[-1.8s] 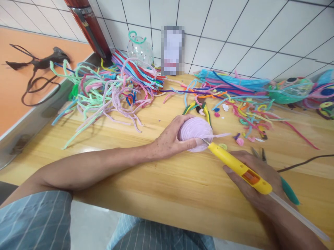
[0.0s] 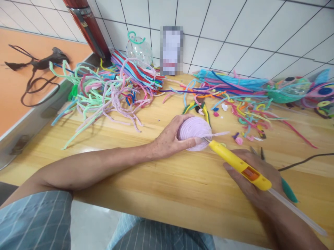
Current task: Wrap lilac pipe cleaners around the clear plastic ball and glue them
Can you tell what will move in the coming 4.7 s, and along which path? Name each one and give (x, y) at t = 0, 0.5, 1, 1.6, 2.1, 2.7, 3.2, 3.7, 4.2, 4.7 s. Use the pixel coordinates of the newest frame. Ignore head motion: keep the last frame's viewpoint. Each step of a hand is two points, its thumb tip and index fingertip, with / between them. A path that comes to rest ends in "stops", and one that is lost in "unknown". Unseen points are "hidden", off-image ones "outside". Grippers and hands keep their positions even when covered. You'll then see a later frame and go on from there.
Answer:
yellow hot glue gun: (241, 166) (241, 165) (243, 165) (241, 166) (241, 167) outside outside (325, 167) stops
right hand: (227, 163)/(225, 158) (227, 163)/(225, 159) (229, 162)/(228, 159) (227, 163)/(227, 159) (227, 163)/(225, 160) (311, 162)/(305, 158) unknown

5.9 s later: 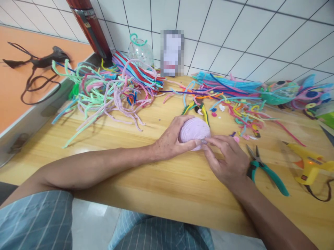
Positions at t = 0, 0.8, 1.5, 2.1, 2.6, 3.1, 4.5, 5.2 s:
left hand: (199, 144)/(195, 118) (198, 141)/(192, 119) (197, 142)/(198, 124) (196, 143)/(200, 129) (195, 141)/(198, 127) (195, 141)/(199, 126) (199, 146)/(200, 132) (197, 144)/(199, 132)

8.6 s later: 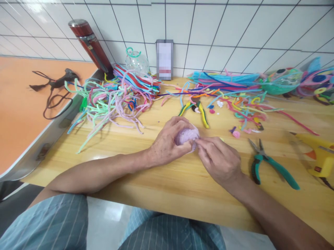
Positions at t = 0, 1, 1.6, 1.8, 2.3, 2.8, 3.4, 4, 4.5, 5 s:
left hand: (192, 141)/(194, 131) (192, 141)/(193, 131) (189, 144)/(193, 131) (187, 145)/(190, 132) (192, 141)/(194, 123) (194, 142)/(195, 122) (194, 143)/(195, 124) stops

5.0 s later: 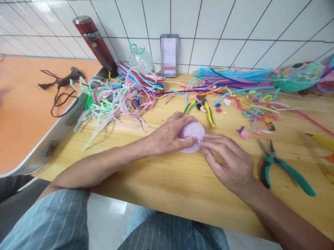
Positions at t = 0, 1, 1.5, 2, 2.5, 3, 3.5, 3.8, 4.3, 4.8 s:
left hand: (197, 141)/(198, 125) (197, 142)/(196, 124) (200, 143)/(197, 124) (198, 141)/(197, 122) (198, 143)/(193, 124) (199, 142)/(195, 126) (200, 143)/(195, 123) (199, 143)/(194, 126) (198, 145)/(196, 127) (197, 148)/(199, 127)
right hand: (206, 148)/(199, 145) (206, 146)/(204, 143) (209, 144)/(208, 143) (209, 147)/(204, 146) (206, 148)/(203, 148) (205, 149)/(202, 147) (207, 149)/(201, 147) (207, 150)/(199, 148) stops

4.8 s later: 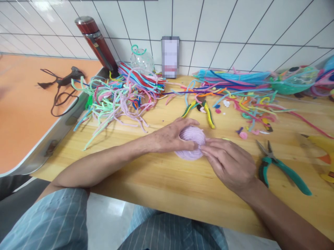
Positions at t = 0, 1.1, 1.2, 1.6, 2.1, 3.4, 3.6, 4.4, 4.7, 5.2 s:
left hand: (198, 148)/(199, 127) (201, 145)/(191, 128) (201, 145)/(191, 128) (198, 147)/(195, 128) (200, 146)/(196, 129) (199, 148)/(195, 132) (199, 147)/(194, 129) (198, 146)/(196, 128) (199, 146)/(197, 127) (199, 147)/(195, 129)

